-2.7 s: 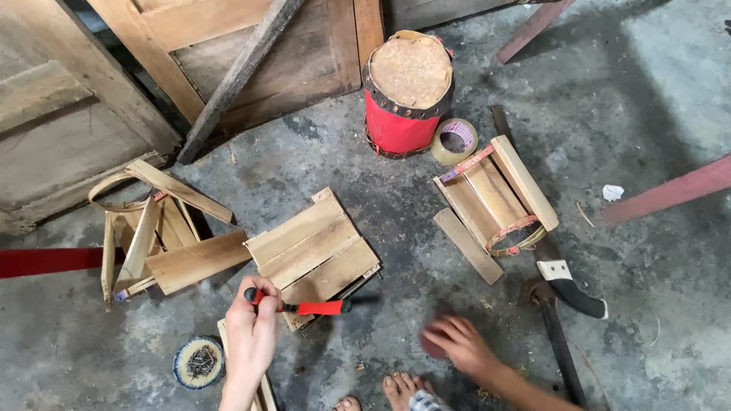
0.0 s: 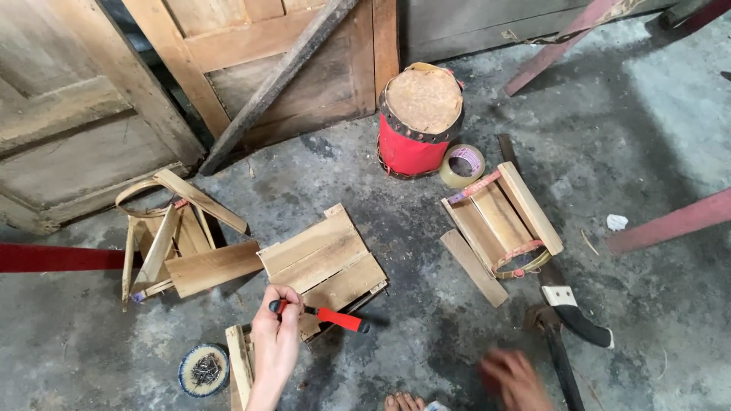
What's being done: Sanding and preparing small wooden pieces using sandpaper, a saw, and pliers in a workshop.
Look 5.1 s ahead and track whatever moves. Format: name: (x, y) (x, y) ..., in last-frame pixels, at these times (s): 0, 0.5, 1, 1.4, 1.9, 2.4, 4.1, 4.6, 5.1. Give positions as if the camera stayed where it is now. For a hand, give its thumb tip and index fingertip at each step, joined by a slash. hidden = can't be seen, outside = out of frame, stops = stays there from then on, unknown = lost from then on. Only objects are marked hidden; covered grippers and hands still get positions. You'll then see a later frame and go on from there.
red and black pliers: (320, 314) (288, 287) (301, 272) (354, 302) (467, 314) (463, 351) (478, 332) stops
curved wooden slat frame with hoops: (503, 223) (503, 223) (503, 223) (503, 223) (503, 223) (503, 223) (502, 214) (504, 214) (489, 214)
bundle of wooden strips: (240, 368) (240, 368) (240, 368) (240, 368) (240, 368) (247, 371) hidden hidden (256, 372)
left hand: (293, 308)/(297, 306) (278, 284)/(271, 280) (294, 291)/(288, 289) (346, 302)/(338, 310) (319, 337)/(331, 324) outside/(265, 400) unknown

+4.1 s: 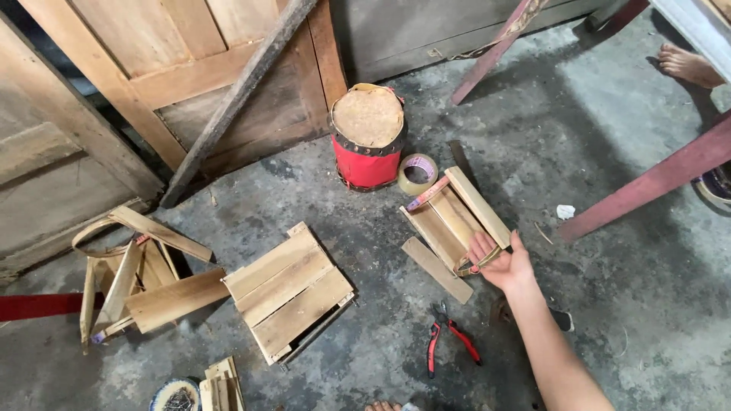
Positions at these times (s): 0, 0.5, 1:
curved wooden slat frame with hoops: (455, 220) (458, 220) (437, 221)
right hand: (517, 231)/(485, 234) (503, 229)/(490, 231) (501, 225)/(481, 219)

